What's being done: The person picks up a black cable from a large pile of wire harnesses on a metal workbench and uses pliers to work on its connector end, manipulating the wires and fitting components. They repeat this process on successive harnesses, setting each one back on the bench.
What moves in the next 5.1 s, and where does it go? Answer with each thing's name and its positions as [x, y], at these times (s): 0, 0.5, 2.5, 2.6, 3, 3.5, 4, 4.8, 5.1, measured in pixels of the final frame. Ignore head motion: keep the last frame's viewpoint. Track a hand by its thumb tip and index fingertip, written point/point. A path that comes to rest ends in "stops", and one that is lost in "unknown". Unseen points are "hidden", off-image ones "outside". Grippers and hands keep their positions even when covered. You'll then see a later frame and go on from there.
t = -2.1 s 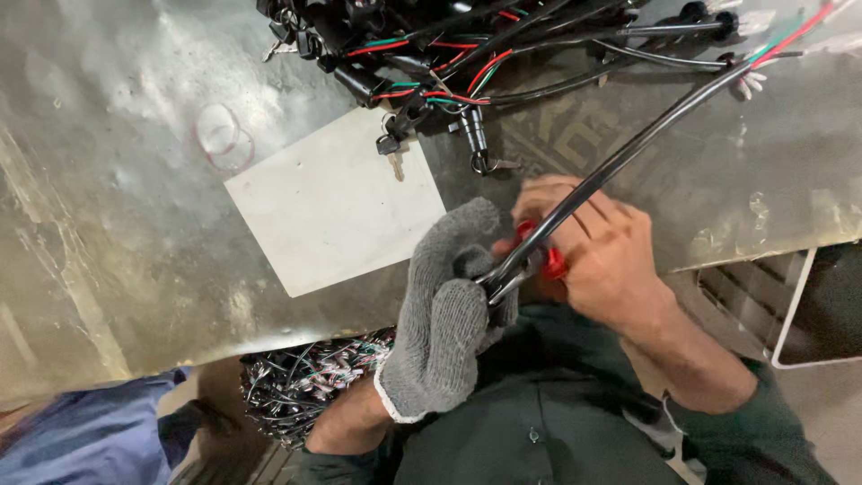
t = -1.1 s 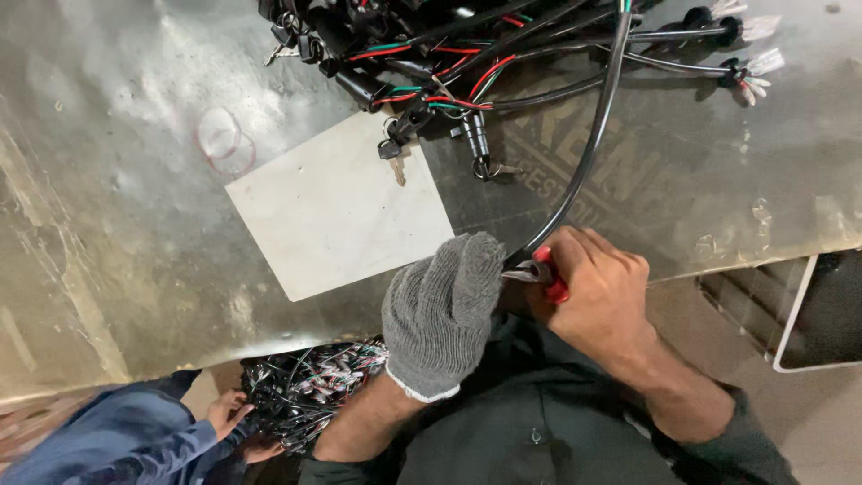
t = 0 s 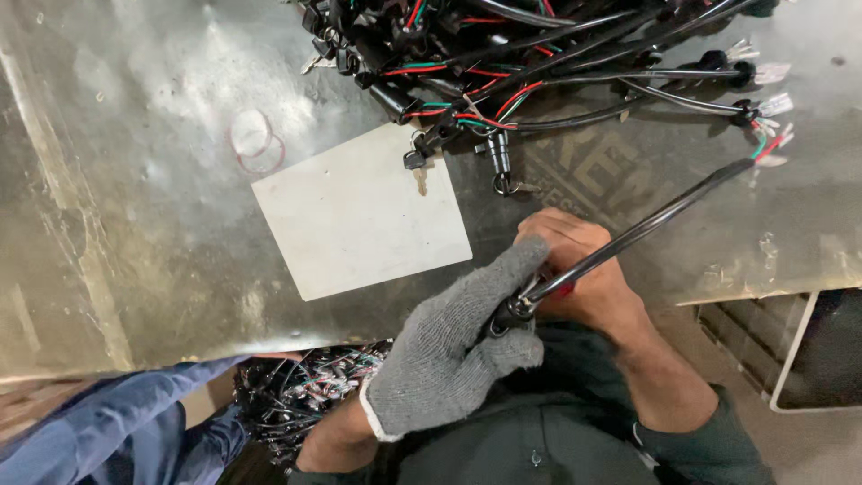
red and yellow needle-nose pliers: [560, 283] [574, 204] [579, 212] stops
black key-switch wire harness: [640, 232] [193, 168] [232, 132] stops
black key-switch wire harness: [559, 124] [559, 124] [470, 294] [468, 295] [607, 389] [621, 346] [380, 228] [354, 220] [352, 226]
left hand: [540, 349]/[531, 243] [267, 272]/[187, 249] [379, 252]/[391, 234] [374, 283]/[412, 254] [623, 406]/[615, 360] [570, 357]/[564, 314] [494, 277]/[501, 247] [513, 309]/[482, 245] [511, 280]/[480, 229]
right hand: [517, 287]/[527, 250] [550, 205]/[580, 144] [488, 322]/[510, 315] [481, 308]/[491, 300] [704, 435]/[669, 420] outside [515, 291]/[500, 236] [545, 292]/[524, 252] [544, 278]/[536, 241]

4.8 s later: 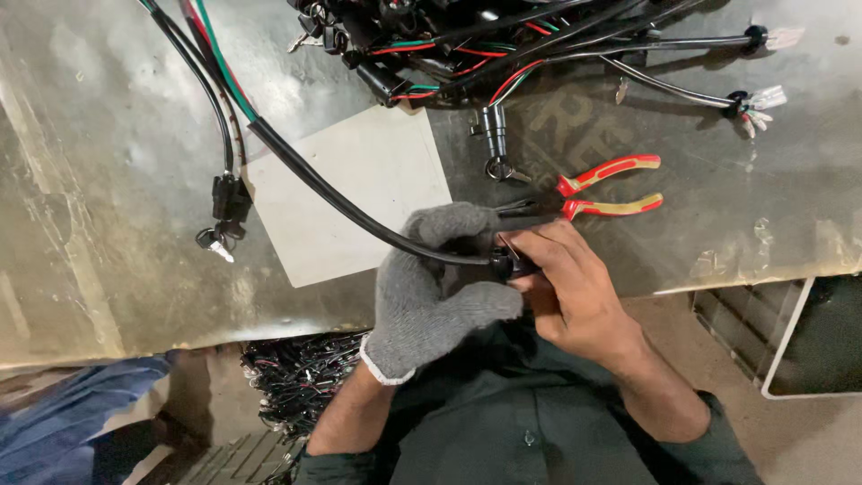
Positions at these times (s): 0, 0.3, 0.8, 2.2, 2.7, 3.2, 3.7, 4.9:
red and yellow needle-nose pliers: [572, 197] [572, 197] [572, 197] [619, 237] [624, 244] [620, 256] [610, 244] [591, 266]
black key-switch wire harness: [343, 205] [342, 211] [350, 219] [445, 390] [484, 401] [492, 403] [481, 401] [495, 159]
left hand: [505, 296]/[475, 231] [504, 267]/[473, 215] [488, 265]/[501, 246] [525, 267]/[529, 229] [535, 270]/[536, 230] [529, 273]/[531, 231] [533, 284]/[519, 228] [512, 302]/[512, 269]
right hand: [539, 279]/[517, 239] [538, 265]/[530, 228] [540, 261]/[548, 223] [610, 232]/[613, 205] [601, 219]/[657, 232] [599, 231]/[678, 266] [591, 215]/[671, 245] [555, 236]/[639, 252]

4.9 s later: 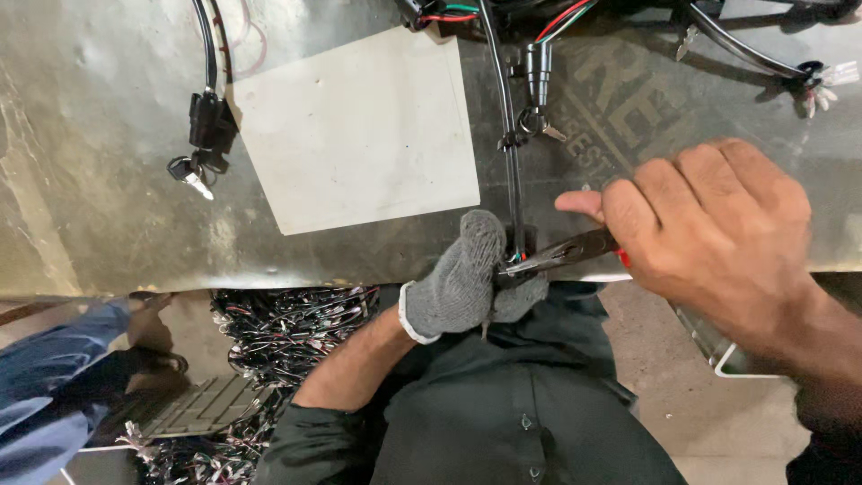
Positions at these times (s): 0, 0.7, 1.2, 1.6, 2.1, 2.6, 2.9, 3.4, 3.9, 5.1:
red and yellow needle-nose pliers: [609, 241] [655, 144] [663, 129] stops
black key-switch wire harness: [506, 115] [429, 121] [366, 176] [706, 375] [689, 248] [349, 208] [319, 247] [381, 110] [366, 114] [427, 61]
left hand: [506, 268]/[509, 235] [481, 237]/[520, 208] [340, 193]/[398, 178] [608, 365]/[630, 340] [546, 304]/[570, 262] [491, 252]/[480, 216] [511, 257]/[487, 223] [511, 247]/[478, 169] [497, 238]/[462, 149] [502, 217]/[510, 160]
right hand: [576, 205]/[665, 231] [559, 237]/[634, 147] [518, 271]/[523, 226] outside/[743, 398] outside [522, 254]/[520, 209] [522, 245]/[523, 204] [518, 253]/[522, 205] [510, 244]/[517, 206] [511, 247]/[539, 183]

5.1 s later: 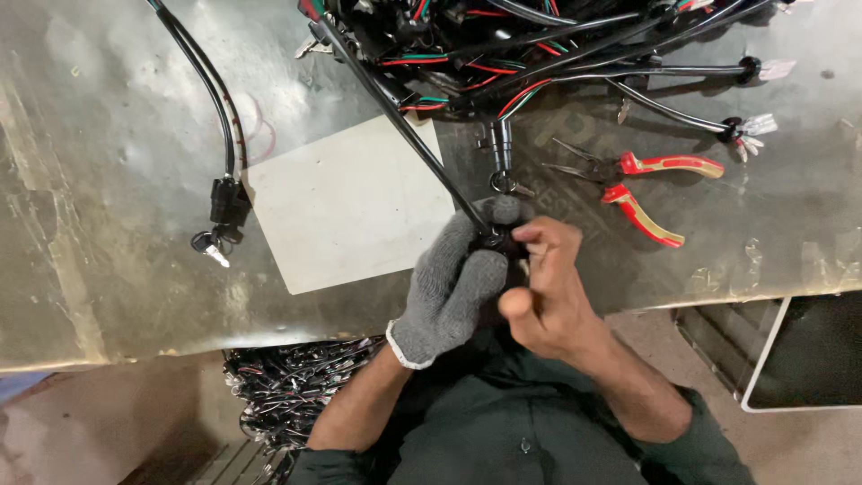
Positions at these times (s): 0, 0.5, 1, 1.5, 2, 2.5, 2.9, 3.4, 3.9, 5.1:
red and yellow needle-nose pliers: [622, 178] [682, 213] [541, 270] [540, 283] [528, 297] [541, 281] [549, 230] [568, 217] stops
black key-switch wire harness: [411, 137] [565, 136] [616, 189] [572, 156] [602, 155] [652, 199] [423, 190] [274, 71] stops
black key-switch wire harness: [525, 74] [525, 74] [525, 74] [525, 74] [525, 74] [525, 74] [525, 74] [572, 112] [661, 159] [628, 401]
left hand: [490, 264]/[493, 213] [501, 306]/[523, 271] [484, 365]/[495, 250] [501, 311]/[469, 253] [487, 305]/[471, 251] [517, 351]/[516, 260] [365, 280]/[332, 229] [437, 190]/[387, 101] [511, 298]/[493, 242] [580, 382]/[595, 356]
right hand: [503, 292]/[524, 231] [635, 251]/[617, 219] [514, 254]/[538, 244] [503, 276]/[537, 260] [504, 300]/[527, 268] [495, 290]/[527, 258] [505, 257]/[541, 197] [533, 146]/[522, 141] [618, 213]/[581, 213] [735, 327]/[648, 371]

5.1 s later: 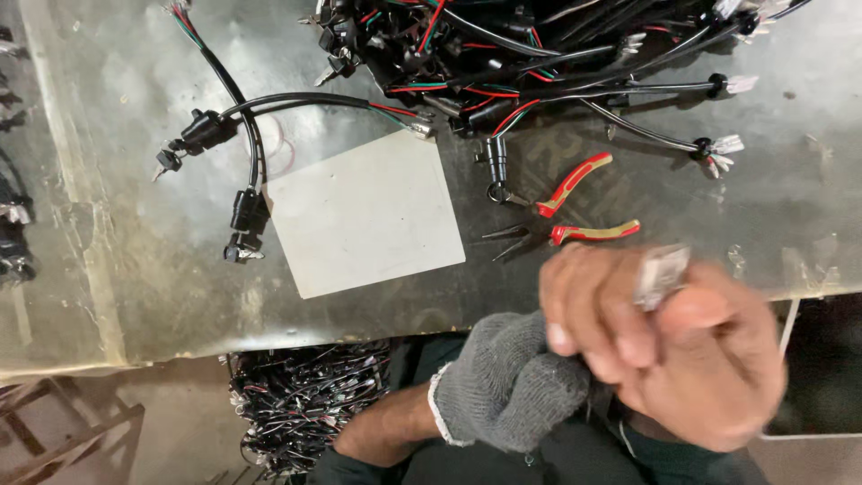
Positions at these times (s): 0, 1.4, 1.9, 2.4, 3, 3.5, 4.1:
black key-switch wire harness: [606, 370] [304, 321] [311, 244] [446, 127] [354, 263] [597, 139] [637, 262]
left hand: [576, 381]/[589, 356] [492, 306]/[467, 283] [487, 297]/[461, 236] [486, 293]/[448, 219] [499, 354]/[517, 316] [545, 309]/[536, 226] [491, 302]/[504, 247]
right hand: [695, 297]/[629, 351] [520, 301]/[503, 261] [498, 298]/[501, 261] [514, 282]/[504, 268] [513, 354]/[502, 343] [546, 290]/[541, 281] [567, 279]/[536, 247]

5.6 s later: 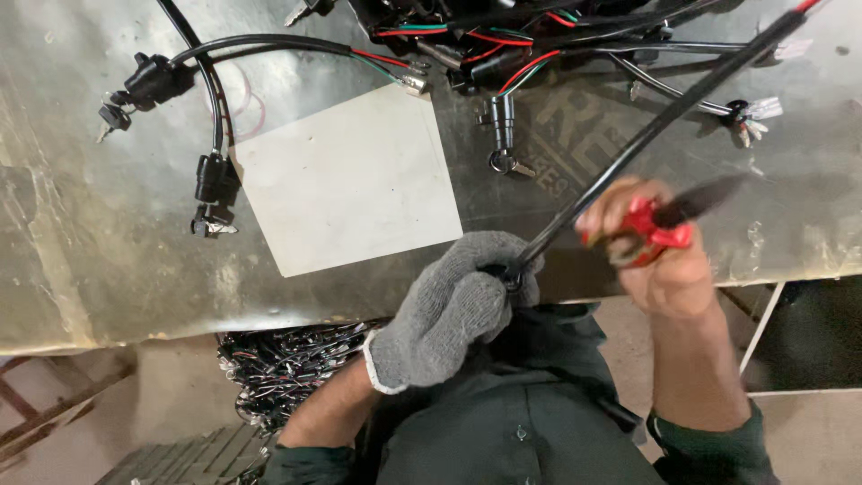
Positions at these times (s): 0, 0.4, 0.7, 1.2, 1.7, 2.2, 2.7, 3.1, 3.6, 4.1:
red and yellow needle-nose pliers: [657, 222] [541, 266] [543, 253] [552, 277] [545, 276] [544, 274] [541, 232] [574, 196] stops
black key-switch wire harness: [660, 124] [682, 191] [649, 152] [639, 146] [641, 142] [702, 268] [611, 132] outside stops
black key-switch wire harness: [630, 46] [630, 46] [630, 46] [630, 46] [630, 46] [630, 46] [630, 46] [638, 45] [653, 120] [572, 235]
left hand: [490, 285]/[517, 255] [472, 293]/[480, 224] [506, 329]/[487, 232] [492, 308]/[474, 243] [483, 295]/[481, 247] [527, 371]/[534, 265] [456, 265]/[409, 193] [339, 192]/[260, 124] [492, 211]/[472, 126] [481, 241]/[497, 216]
right hand: [593, 240]/[592, 204] [497, 256]/[538, 239] [519, 262]/[524, 228] [518, 264]/[549, 250] [523, 283]/[541, 253] [482, 267]/[523, 258] [499, 250]/[537, 199] [571, 77]/[570, 46] [549, 141]/[543, 130] [506, 269]/[477, 263]

